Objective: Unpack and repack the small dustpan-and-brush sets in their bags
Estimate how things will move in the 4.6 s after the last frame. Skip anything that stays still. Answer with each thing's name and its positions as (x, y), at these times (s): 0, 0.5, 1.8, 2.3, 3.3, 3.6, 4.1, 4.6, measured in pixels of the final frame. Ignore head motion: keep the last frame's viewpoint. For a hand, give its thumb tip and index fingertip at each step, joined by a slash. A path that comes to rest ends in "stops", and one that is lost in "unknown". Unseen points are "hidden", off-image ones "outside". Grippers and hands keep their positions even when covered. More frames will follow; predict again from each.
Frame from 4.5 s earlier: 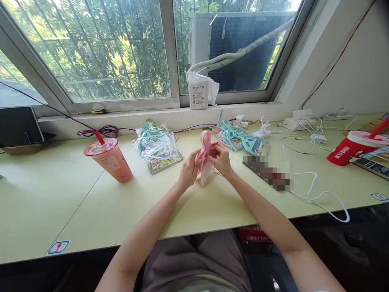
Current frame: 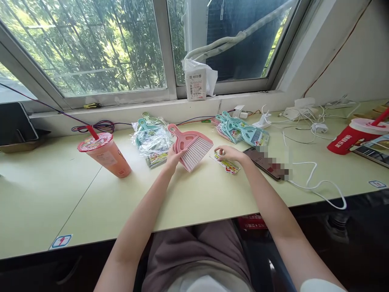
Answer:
colorful paper label card: (227, 165) (219, 166) (204, 158) (201, 153) (202, 153) (202, 153) (206, 147) (203, 148)
clear plastic bag: (153, 140) (153, 140) (153, 140) (153, 140) (153, 140) (150, 144) (161, 134) (175, 136)
left hand: (188, 149)/(183, 142) (187, 149)/(182, 142) (199, 156)/(190, 147) (195, 153)/(184, 143) (174, 152)/(173, 151) (168, 153)/(168, 152) (172, 146)/(176, 143) (182, 146)/(186, 147)
right hand: (219, 160)/(215, 152) (211, 159)/(211, 154) (207, 145)/(210, 143) (202, 148)/(207, 143) (200, 151)/(204, 147) (201, 151)/(204, 147) (205, 146)/(208, 142) (203, 147)/(206, 144)

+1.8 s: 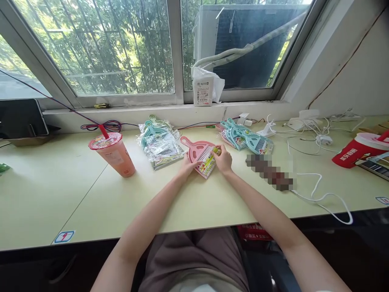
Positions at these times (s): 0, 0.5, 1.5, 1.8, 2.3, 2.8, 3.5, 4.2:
pink dustpan: (200, 153) (197, 148) (199, 153) (199, 154) (202, 148) (200, 148) (204, 143) (204, 143)
pink brush with white bristles: (199, 154) (196, 148) (197, 153) (197, 154) (201, 148) (199, 148) (202, 143) (202, 143)
colorful paper label card: (208, 163) (205, 157) (206, 157) (206, 158) (211, 152) (208, 153) (211, 152) (211, 152)
clear plastic bag: (160, 145) (160, 145) (160, 145) (160, 146) (172, 137) (187, 141) (202, 138) (204, 139)
left hand: (203, 161)/(195, 152) (200, 158)/(189, 147) (179, 155)/(178, 154) (172, 156)/(173, 154) (178, 149)/(182, 146) (188, 150)/(191, 151) (196, 148)/(199, 145) (200, 155)/(193, 148)
right hand: (211, 151)/(215, 149) (206, 153)/(212, 148) (205, 156)/(209, 152) (205, 156)/(209, 152) (210, 151)/(213, 148) stops

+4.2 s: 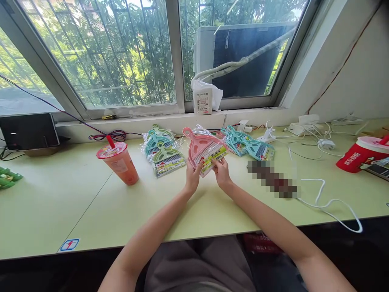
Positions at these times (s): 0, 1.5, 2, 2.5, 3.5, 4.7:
left hand: (201, 161)/(195, 155) (200, 162)/(192, 155) (201, 159)/(199, 153) (205, 163)/(197, 154) (207, 164)/(200, 157) (209, 166)/(199, 158)

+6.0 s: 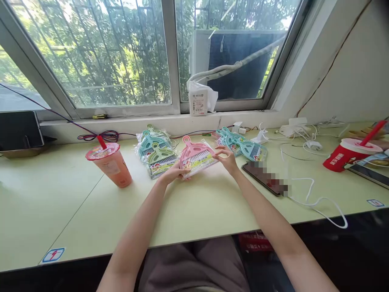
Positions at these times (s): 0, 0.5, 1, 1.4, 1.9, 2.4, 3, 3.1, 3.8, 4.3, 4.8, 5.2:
pink dustpan: (197, 156) (196, 157) (199, 151) (195, 152) (198, 151) (198, 152) (200, 155) (207, 157) (207, 155) (207, 155) hidden hidden
pink brush with white bristles: (196, 156) (196, 157) (199, 152) (195, 153) (198, 151) (198, 153) (200, 155) (207, 157) (207, 155) (207, 155) hidden hidden
colorful paper label card: (200, 164) (198, 166) (201, 160) (197, 163) (200, 161) (199, 162) (202, 163) (209, 164) (211, 161) (211, 161) hidden hidden
clear plastic bag: (198, 158) (197, 159) (199, 154) (196, 155) (199, 154) (198, 155) (201, 158) (208, 158) (208, 156) (208, 156) hidden hidden
bagged green dustpan-and-brush set: (162, 161) (162, 161) (162, 161) (162, 161) (162, 161) (162, 161) (162, 161) (162, 161) (177, 170) (187, 173) (198, 159) (202, 150)
left hand: (193, 173)/(191, 166) (195, 171)/(192, 157) (196, 164)/(180, 151) (186, 163)/(184, 160) (194, 163)/(185, 161) (186, 159)/(184, 162) (188, 161)/(185, 157) (188, 163)/(183, 154) (191, 168)/(195, 173) (202, 168)/(200, 175) (188, 157)/(182, 154) (196, 159)/(175, 151)
right hand: (213, 157)/(214, 157) (212, 157)/(212, 150) (214, 156)/(212, 154) (206, 162)/(209, 153) (205, 163)/(207, 156) (209, 159)/(207, 156) (214, 160)/(215, 155) (221, 158)/(222, 155) (197, 171)/(198, 167) (199, 167)/(198, 160) (215, 156)/(213, 152) (221, 155)/(219, 150)

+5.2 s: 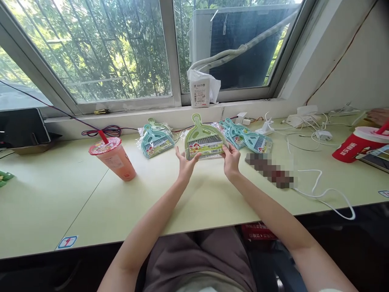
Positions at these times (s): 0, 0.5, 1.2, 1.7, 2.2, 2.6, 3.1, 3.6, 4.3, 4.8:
bagged green dustpan-and-brush set: (204, 141) (203, 141) (200, 142) (199, 144) (199, 143) (198, 144) (197, 148) (199, 146) (192, 144) (157, 146)
left hand: (198, 151)/(176, 143) (194, 151)/(181, 141) (195, 153)/(187, 151) (187, 152)/(187, 152) (188, 151)/(185, 151) (187, 151)/(184, 152) (192, 153)/(184, 152) (196, 155)/(186, 153) (179, 149)/(176, 150) (149, 151)/(144, 154)
right hand: (223, 146)/(222, 141) (221, 146)/(221, 140) (208, 151)/(212, 150) (208, 150)/(210, 149) (212, 148)/(211, 147) (211, 148)/(210, 146) (210, 150)/(209, 150) (206, 152)/(213, 146) (209, 149)/(208, 147) (216, 151)/(218, 142)

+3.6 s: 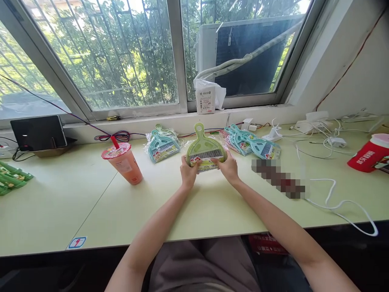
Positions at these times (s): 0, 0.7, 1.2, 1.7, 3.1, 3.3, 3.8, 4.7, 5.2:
bagged green dustpan-and-brush set: (205, 152) (197, 149) (163, 151) (169, 154) (200, 156) (201, 155) (204, 150) (205, 148) (207, 150)
left hand: (201, 160)/(192, 158) (184, 154)/(182, 155) (156, 155)/(151, 158) (166, 158)/(153, 154) (196, 167)/(191, 153) (198, 168)/(191, 151) (197, 165)/(190, 145) (198, 158)/(193, 157) (207, 163)/(191, 156)
right hand: (212, 157)/(219, 151) (214, 155)/(213, 152) (221, 157)/(224, 148) (224, 156)/(223, 153) (213, 162)/(211, 165) (213, 161)/(212, 164) (213, 158)/(216, 150) (212, 158)/(219, 149) (211, 158)/(224, 150)

